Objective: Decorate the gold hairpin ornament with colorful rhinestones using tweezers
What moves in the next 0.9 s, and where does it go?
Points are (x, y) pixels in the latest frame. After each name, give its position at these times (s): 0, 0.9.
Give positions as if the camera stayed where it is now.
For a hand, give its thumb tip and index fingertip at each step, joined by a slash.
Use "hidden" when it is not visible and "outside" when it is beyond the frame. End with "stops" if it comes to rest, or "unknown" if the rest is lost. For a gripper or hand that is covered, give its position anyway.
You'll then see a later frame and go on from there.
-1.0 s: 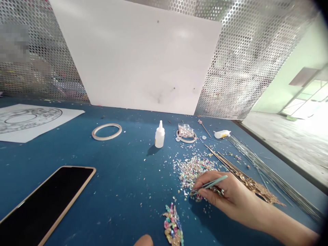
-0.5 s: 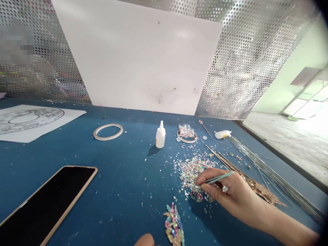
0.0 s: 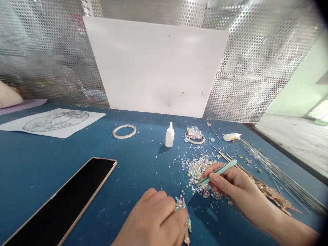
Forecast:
mint green tweezers: (218, 172) (199, 185)
left hand: (180, 219)/(184, 219) (178, 209)/(188, 204)
right hand: (209, 174)/(206, 183) (192, 183)/(188, 193)

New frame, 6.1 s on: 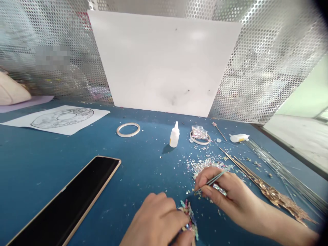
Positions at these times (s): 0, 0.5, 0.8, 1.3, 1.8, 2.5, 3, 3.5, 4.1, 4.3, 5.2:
mint green tweezers: (209, 183) (220, 198) (217, 200) (216, 187) (215, 188) (219, 200) (220, 201) (228, 219) (227, 221) (228, 222) (227, 231)
left hand: (187, 230)/(189, 229) (193, 220)/(193, 233) (189, 216)/(189, 227) (183, 204)/(182, 218) (185, 203)/(185, 215) (184, 204)/(186, 215) (184, 205)/(185, 216) (184, 206)/(184, 221) (183, 209)/(184, 227) (184, 212)/(182, 228) (185, 211)/(181, 223)
right hand: (205, 187)/(200, 191) (209, 211)/(201, 211) (205, 212)/(199, 211) (207, 194)/(200, 192) (202, 193)/(196, 192) (199, 207)/(195, 203) (201, 209)/(196, 205) (198, 218)/(193, 214) (199, 222)/(195, 220) (201, 225)/(197, 226) (198, 226)/(192, 219)

